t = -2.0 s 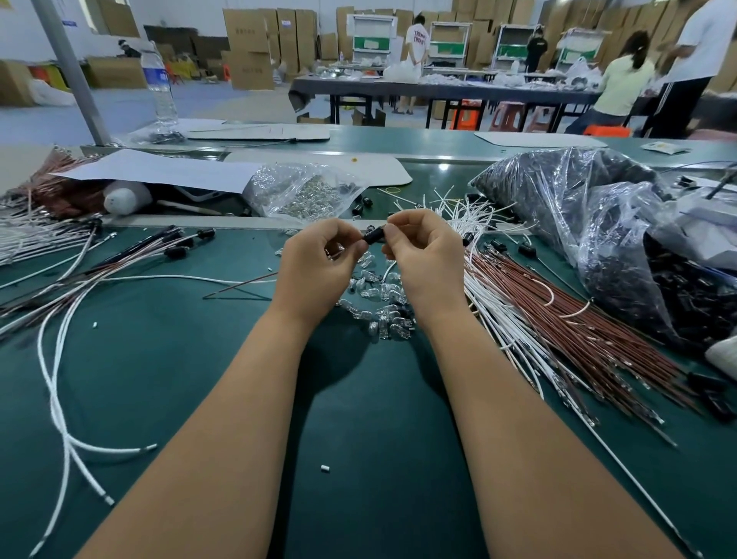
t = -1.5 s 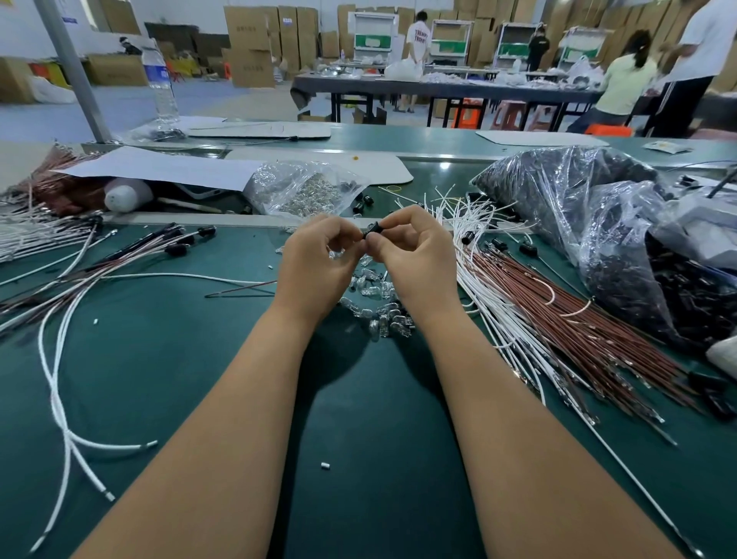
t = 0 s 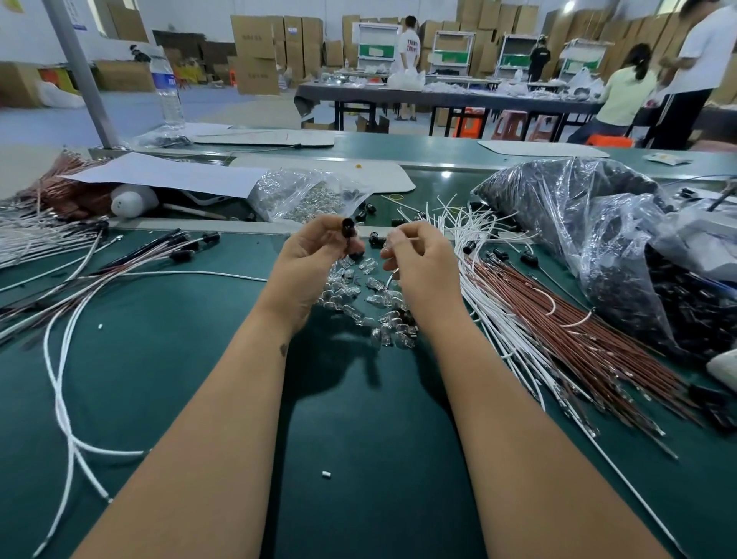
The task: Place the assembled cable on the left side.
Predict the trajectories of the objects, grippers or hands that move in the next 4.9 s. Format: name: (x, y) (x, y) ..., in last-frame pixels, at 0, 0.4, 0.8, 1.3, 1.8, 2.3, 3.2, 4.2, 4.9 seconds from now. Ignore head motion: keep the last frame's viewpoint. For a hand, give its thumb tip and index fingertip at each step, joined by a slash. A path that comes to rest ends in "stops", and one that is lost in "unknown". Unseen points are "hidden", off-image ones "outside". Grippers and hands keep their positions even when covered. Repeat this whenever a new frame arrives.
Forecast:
left hand: (347, 235)/(356, 233) (349, 245)/(352, 249) (361, 254)/(362, 254) (360, 259)/(363, 263) (366, 262)/(371, 266) (354, 256)/(359, 263) (362, 255)/(364, 254) (360, 247)/(370, 245) (348, 231)/(354, 228)
right hand: (393, 232)/(387, 239) (368, 260)/(367, 264) (377, 244)/(376, 253) (373, 252)/(371, 258) (371, 255)/(370, 261) (375, 253)/(378, 243) (388, 241)/(384, 235) (386, 230)/(387, 224) (380, 246)/(371, 239)

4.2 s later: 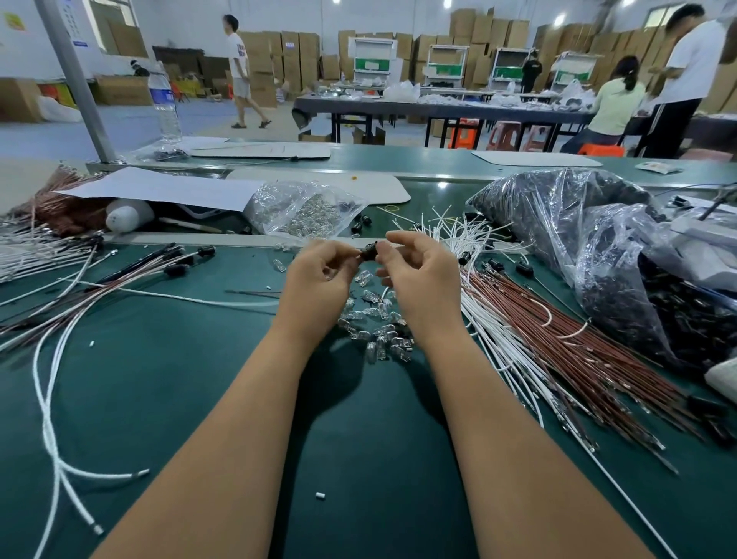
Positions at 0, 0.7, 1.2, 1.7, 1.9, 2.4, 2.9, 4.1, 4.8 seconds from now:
white and brown cable with black socket: (253, 304) (245, 284) (250, 288) (249, 290) (251, 292) stops
left hand: (355, 260)/(365, 258) (343, 244)/(348, 242) (346, 251)/(355, 261) (352, 259)/(356, 270) (353, 262)/(356, 275) (363, 269)/(363, 275) (362, 270)/(360, 276) (357, 264)/(357, 269) (368, 268)/(367, 281)
right hand: (381, 243)/(382, 238) (375, 259)/(366, 252) (385, 234)/(391, 238) (388, 248)/(384, 250) (384, 255)/(380, 255) (388, 255)/(388, 259) (387, 264)/(384, 263) (370, 253)/(370, 259) (369, 258)/(370, 265)

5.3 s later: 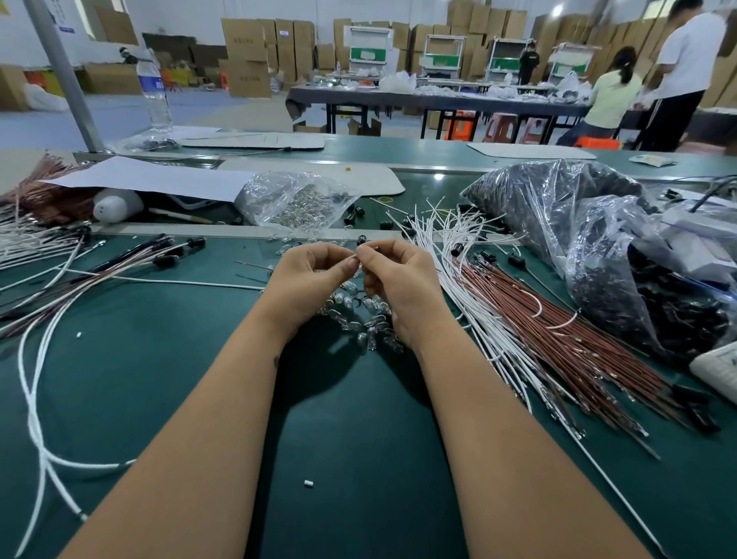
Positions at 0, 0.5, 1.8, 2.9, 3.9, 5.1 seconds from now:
white and brown cable with black socket: (240, 286) (243, 287) (238, 296) (225, 271) (229, 272) (230, 276)
left hand: (358, 262)/(360, 264) (355, 270)/(357, 251) (349, 261)/(353, 266) (329, 236)/(337, 234) (347, 256)/(351, 268) (351, 267)/(353, 270)
right hand: (356, 250)/(359, 254) (354, 254)/(361, 251) (368, 260)/(365, 257) (361, 261)/(354, 257) (374, 247)/(369, 244) (373, 263)/(371, 263)

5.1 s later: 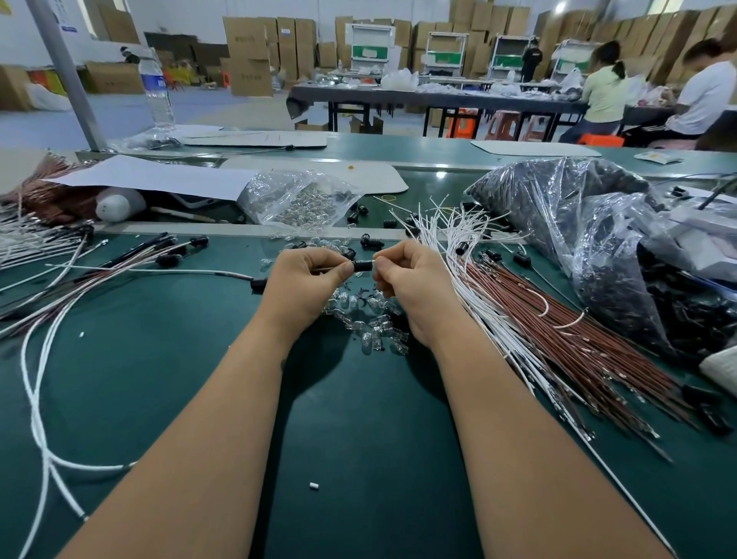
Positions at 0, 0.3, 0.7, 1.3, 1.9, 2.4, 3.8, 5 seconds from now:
left hand: (355, 265)/(357, 268) (356, 261)/(358, 270) (346, 251)/(355, 252) (357, 259)/(362, 262) (356, 263)/(358, 265) (354, 260)/(356, 267) (331, 238)/(337, 232) (354, 260)/(358, 261)
right hand: (377, 261)/(375, 261) (379, 255)/(375, 256) (390, 239)/(383, 240) (380, 241)/(383, 248) (379, 251)/(380, 257) (374, 256)/(375, 258) (383, 234)/(383, 229) (378, 248)/(378, 254)

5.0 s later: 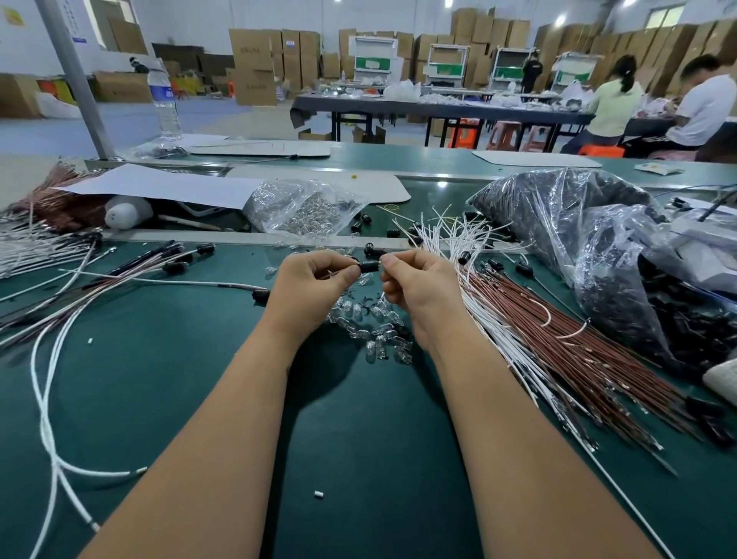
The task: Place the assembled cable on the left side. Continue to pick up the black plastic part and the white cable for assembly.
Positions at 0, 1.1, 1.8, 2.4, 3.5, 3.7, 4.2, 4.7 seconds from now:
white and brown cable with black socket: (238, 286) (241, 286) (158, 211) (30, 309) (104, 282) stops
black plastic socket: (260, 297) (260, 297) (260, 297) (241, 320) (268, 300) (272, 297) (272, 297) (283, 288)
white cable: hidden hidden hidden hidden hidden hidden (398, 215) (501, 308)
left hand: (359, 269)/(363, 270) (363, 261)/(367, 263) (285, 166)/(277, 193) (177, 266)/(186, 250) (331, 268)/(333, 238) (356, 280)/(368, 266) (334, 247)/(359, 197) (331, 256)/(335, 264)
right hand: (382, 258)/(382, 263) (386, 253)/(380, 261) (403, 234)/(414, 215) (243, 330)/(239, 304) (445, 283)/(444, 283) (447, 282)/(439, 280) (425, 243)/(409, 241) (471, 258)/(458, 229)

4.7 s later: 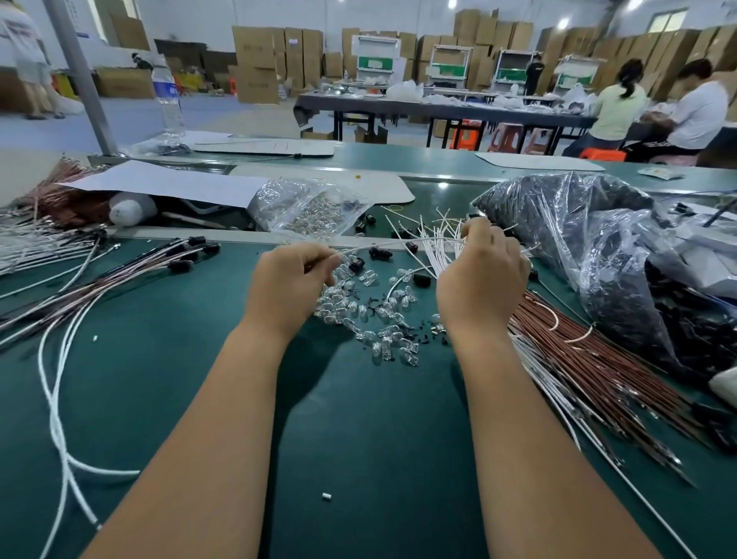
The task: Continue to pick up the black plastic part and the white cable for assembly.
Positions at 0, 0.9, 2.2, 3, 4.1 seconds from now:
black plastic socket: (288, 288) (307, 272) (346, 252) (385, 251) (373, 264)
white cable: (507, 311) (470, 307) (471, 311) (346, 248) (229, 313)
left hand: (337, 256)/(340, 265) (311, 278)/(312, 274) (350, 255)/(343, 244) (318, 250)/(326, 250) (347, 257)/(356, 255)
right hand: (477, 261)/(465, 231) (379, 264)/(372, 257) (391, 257)/(381, 248) (401, 261)/(399, 248) (385, 265)/(382, 260)

